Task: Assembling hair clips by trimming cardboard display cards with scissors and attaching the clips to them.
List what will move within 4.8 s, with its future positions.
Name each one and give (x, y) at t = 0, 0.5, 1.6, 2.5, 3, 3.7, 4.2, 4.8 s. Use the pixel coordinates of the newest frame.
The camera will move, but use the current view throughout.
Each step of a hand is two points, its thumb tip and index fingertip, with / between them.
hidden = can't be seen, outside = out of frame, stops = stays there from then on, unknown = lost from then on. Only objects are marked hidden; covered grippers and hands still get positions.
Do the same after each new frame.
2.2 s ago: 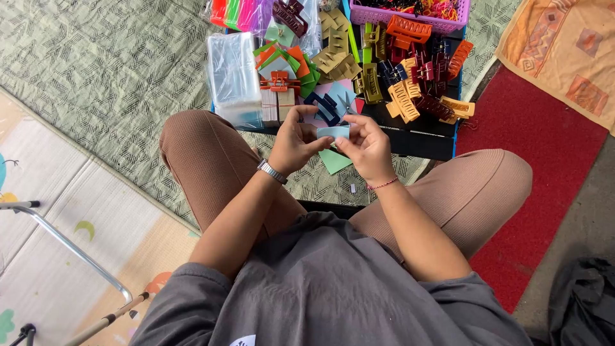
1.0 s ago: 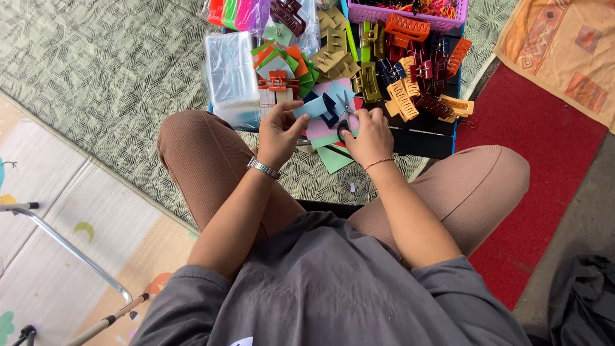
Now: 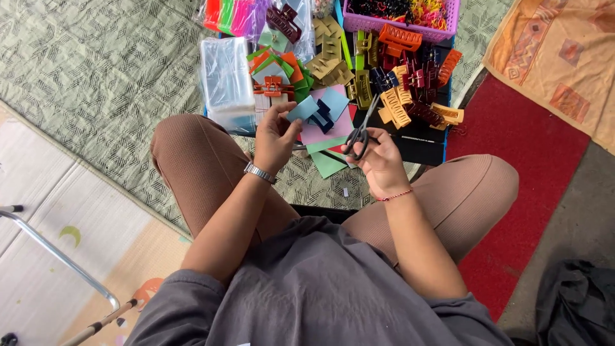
black-handled scissors: (362, 132) (354, 138) (351, 141) (330, 163) stops
light blue display card: (303, 110) (317, 121) (312, 114) (320, 121) (320, 123) (319, 122) (315, 119) (318, 123)
left hand: (300, 121)/(295, 103) (313, 129)/(308, 122) (312, 125)/(307, 138) (316, 132)/(307, 142) (319, 134)/(309, 144) (320, 134)/(310, 144) (313, 129)/(303, 140) (317, 135)/(307, 143)
right hand: (354, 142)/(364, 132) (342, 154)/(349, 129) (341, 156)/(347, 133) (318, 173)/(320, 157) stops

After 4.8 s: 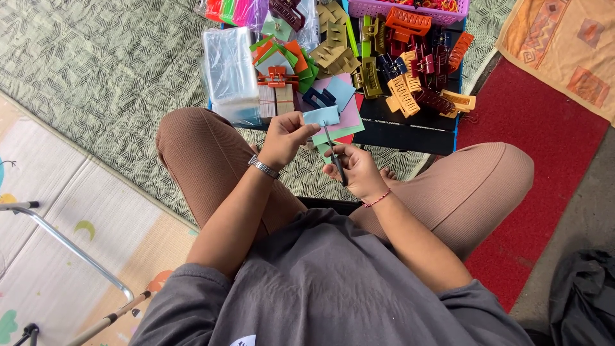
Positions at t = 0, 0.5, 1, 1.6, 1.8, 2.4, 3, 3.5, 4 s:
black-handled scissors: (333, 155) (333, 155) (334, 155) (356, 126) (358, 109) (355, 110) (349, 109) stops
light blue display card: (321, 116) (321, 116) (321, 116) (311, 103) (313, 108) (321, 114) (332, 138) (334, 132) (329, 130)
left hand: (320, 128)/(309, 136) (320, 128)/(310, 136) (321, 128)/(310, 136) (310, 115)/(303, 125) (313, 118)/(306, 127) (317, 127)/(310, 133) (324, 148)/(316, 152) (325, 133)/(324, 130) (314, 122)/(316, 126)
right hand: (322, 168)/(325, 153) (322, 167)/(325, 153) (320, 167)/(323, 154) (353, 140)/(367, 127) (362, 125)/(372, 116) (356, 128)/(367, 120) (348, 129)/(338, 124) (341, 142)/(343, 139) (340, 131)/(344, 137)

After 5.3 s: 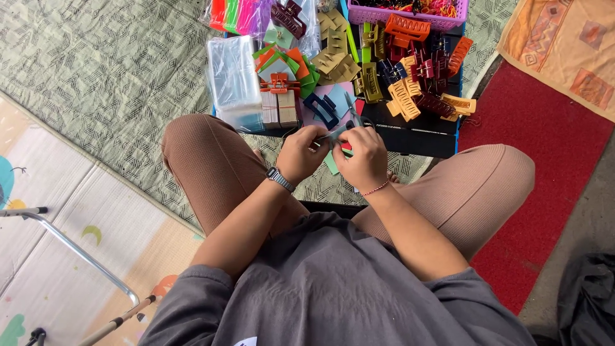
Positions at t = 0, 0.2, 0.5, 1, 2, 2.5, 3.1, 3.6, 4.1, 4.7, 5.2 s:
light blue display card: (332, 137) (329, 128) (317, 114) (279, 64) stops
light blue display card: (338, 97) (338, 97) (338, 97) (338, 97) (338, 97) (334, 98) (332, 90) (331, 70) (341, 148) (338, 142) (335, 137)
left hand: (328, 140)/(326, 134) (322, 134)/(320, 130) (314, 126)/(305, 110) (298, 113)/(281, 85) (319, 137)/(318, 115) (324, 152)/(326, 123) (324, 151)/(325, 122) (322, 149)/(325, 118) (335, 144)/(332, 139) (320, 138)/(333, 132) (329, 140)/(330, 117)
right hand: (337, 142)/(340, 140) (341, 130)/(343, 126) (324, 111)/(326, 106) (283, 55)/(279, 52) (334, 74)/(332, 71) (336, 95)/(336, 86) (337, 70)/(336, 76) (347, 57)/(345, 62) (354, 138)/(355, 129) (353, 142)/(345, 133) (343, 149)/(345, 132)

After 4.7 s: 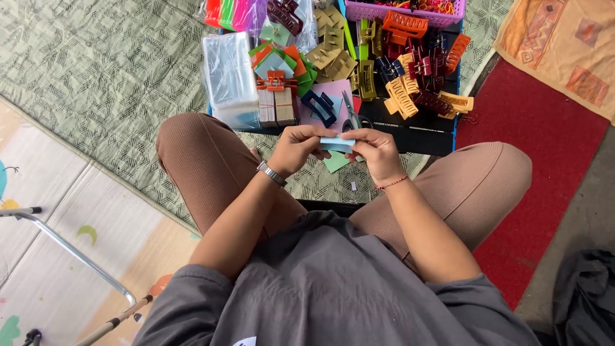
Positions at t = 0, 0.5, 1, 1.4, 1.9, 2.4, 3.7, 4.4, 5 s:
light blue display card: (336, 144) (334, 139) (334, 135) (336, 145) (338, 149) (339, 144) (319, 144) (320, 129) (324, 129)
left hand: (319, 140)/(332, 133) (328, 142)/(329, 119) (331, 139)/(327, 140) (333, 145)/(330, 144) (334, 148)/(333, 148) (333, 146)/(332, 145) (327, 141)/(324, 138) (328, 141)/(323, 141) (321, 141)/(320, 139)
right hand: (352, 144)/(344, 135) (342, 151)/(344, 134) (334, 149)/(340, 148) (340, 144)/(342, 144) (343, 139)/(344, 141) (344, 138)/(345, 139) (325, 158)/(327, 157) (330, 150)/(332, 142) (354, 135)/(367, 117)

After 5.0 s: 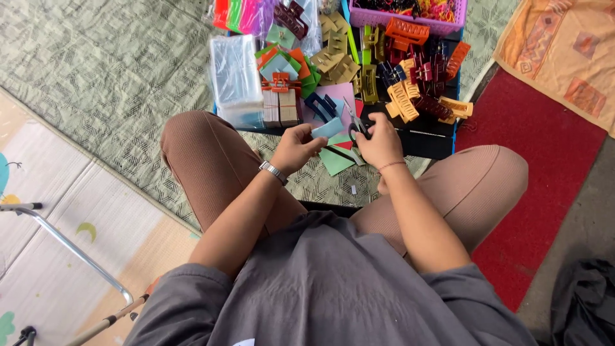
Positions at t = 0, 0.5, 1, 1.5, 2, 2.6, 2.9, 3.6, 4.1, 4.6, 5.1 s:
black-handled scissors: (357, 122) (368, 137) (372, 137) (376, 139) (373, 141) (365, 139) (337, 155) (338, 161) stops
light blue display card: (328, 129) (328, 135) (333, 144) (335, 145) (333, 145) (315, 113) (316, 111) (332, 122) stops
left hand: (324, 141)/(323, 139) (324, 137)/(319, 144) (329, 146)/(322, 153) (330, 152)/(325, 149) (330, 153)/(325, 137) (310, 124)/(307, 132) (312, 121)/(308, 133) (327, 130)/(323, 138) stops
right hand: (357, 136)/(370, 119) (355, 153)/(359, 131) (346, 149)/(354, 142) (347, 146)/(359, 142) (342, 153)/(354, 145) (353, 155)/(359, 127) (328, 169)/(332, 147) (328, 171)/(330, 159) stops

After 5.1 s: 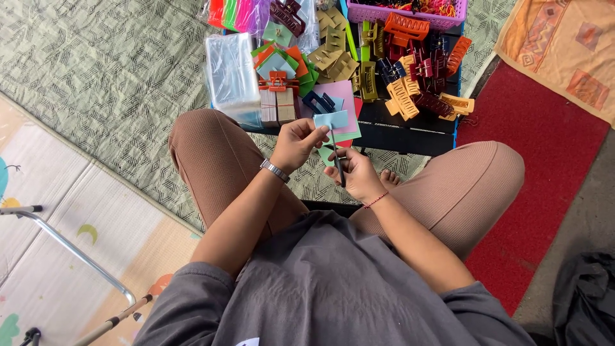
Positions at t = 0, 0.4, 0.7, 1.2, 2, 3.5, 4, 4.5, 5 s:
black-handled scissors: (337, 158) (337, 157) (338, 158) (338, 158) (338, 158) (361, 120) (355, 115) stops
light blue display card: (331, 120) (326, 116) (328, 120) (329, 120) (330, 120) (325, 126) (329, 145) (336, 142) (334, 138)
left hand: (327, 129)/(322, 138) (321, 125)/(317, 133) (323, 130)/(319, 138) (324, 130)/(319, 138) (324, 129)/(319, 137) (321, 133)/(314, 135) (323, 153)/(322, 143) (329, 147)/(325, 141) (326, 131)/(321, 134)
right hand: (323, 169)/(330, 158) (326, 169)/(329, 158) (327, 169)/(330, 158) (326, 168)/(331, 158) (327, 167)/(329, 158) (365, 139)/(376, 121) (350, 143)/(346, 133) (340, 152)/(340, 151) (343, 140)/(347, 144)

